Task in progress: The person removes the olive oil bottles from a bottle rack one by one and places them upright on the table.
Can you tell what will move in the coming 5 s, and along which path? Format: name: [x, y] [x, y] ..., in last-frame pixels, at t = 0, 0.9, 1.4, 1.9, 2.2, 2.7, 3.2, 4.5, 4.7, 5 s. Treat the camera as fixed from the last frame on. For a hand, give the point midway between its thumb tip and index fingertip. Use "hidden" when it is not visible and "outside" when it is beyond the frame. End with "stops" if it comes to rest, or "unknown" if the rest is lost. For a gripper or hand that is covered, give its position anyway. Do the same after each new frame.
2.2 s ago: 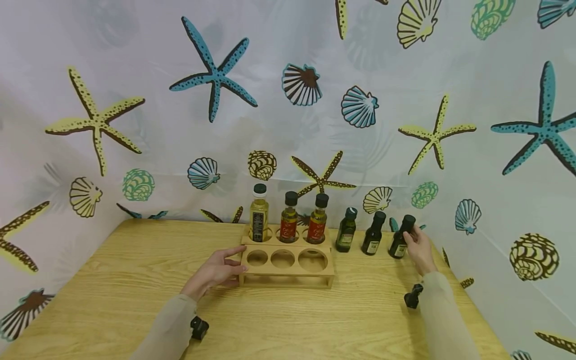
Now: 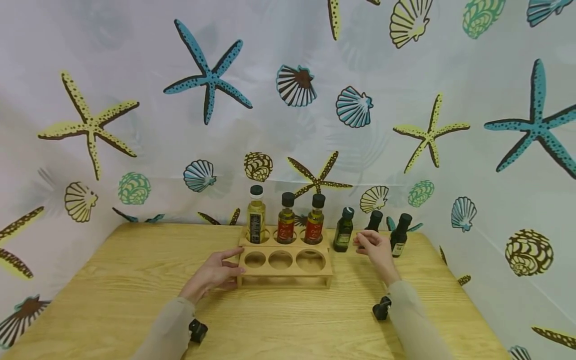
olive oil bottle with red label: [314, 225] [314, 225] [314, 225] [314, 225] [314, 225] [314, 224] [315, 221] [330, 216] [334, 219] [338, 222]
right hand: [335, 228] [315, 223] [308, 218] [303, 213] [300, 212] [298, 212] [301, 208] [315, 202] [319, 204] [322, 207]

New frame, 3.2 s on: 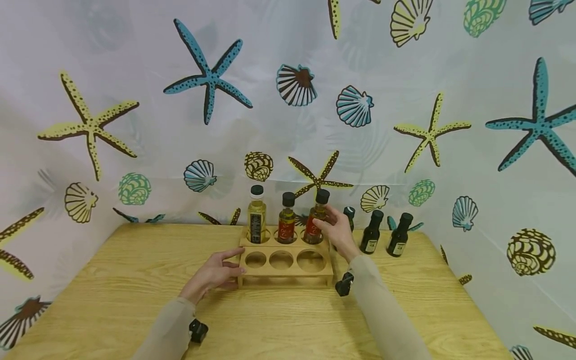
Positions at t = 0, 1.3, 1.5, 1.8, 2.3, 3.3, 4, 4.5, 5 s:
olive oil bottle with red label: [316, 221] [331, 216] [335, 218] [339, 222] [347, 227] [352, 241] stops
right hand: [301, 208] [316, 202] [320, 204] [322, 206] [331, 211] [333, 226] stops

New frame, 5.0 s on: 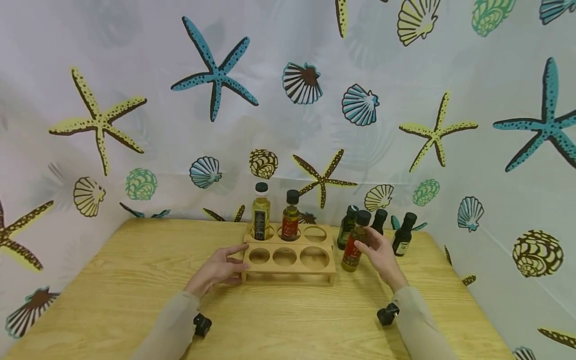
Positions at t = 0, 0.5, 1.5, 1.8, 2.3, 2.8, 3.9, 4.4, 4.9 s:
right hand: [337, 227] [337, 228] [348, 222] [342, 225] [330, 229] [313, 232] [289, 223] [285, 218] [282, 210]

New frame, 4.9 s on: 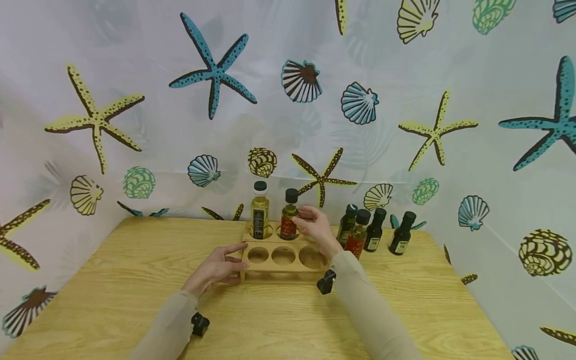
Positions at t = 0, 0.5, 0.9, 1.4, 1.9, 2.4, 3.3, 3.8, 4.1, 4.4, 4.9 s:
olive oil bottle with red label: [289, 219] [288, 219] [289, 218] [289, 218] [289, 219] [290, 216] [299, 212] [305, 213] [310, 217] [316, 219] [325, 222]
right hand: [281, 208] [276, 206] [274, 206] [275, 206] [276, 206] [278, 201] [284, 195] [290, 197] [295, 201] [301, 203] [308, 205]

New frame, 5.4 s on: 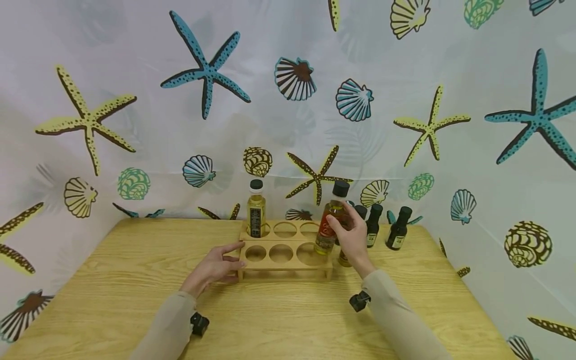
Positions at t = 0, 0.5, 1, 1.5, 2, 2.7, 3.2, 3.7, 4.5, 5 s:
olive oil bottle with red label: [330, 220] [342, 221] [352, 227] [362, 229] [375, 233] [382, 237] stops
right hand: [314, 205] [325, 206] [334, 208] [343, 213] [353, 215] [360, 220] [358, 223] stops

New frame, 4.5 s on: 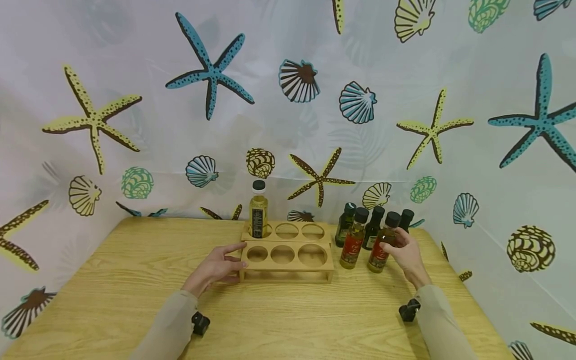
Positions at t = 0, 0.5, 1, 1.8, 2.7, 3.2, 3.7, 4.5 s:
right hand: [360, 229] [362, 228] [361, 228] [363, 225] [365, 229] [352, 230] [340, 231] [316, 236]

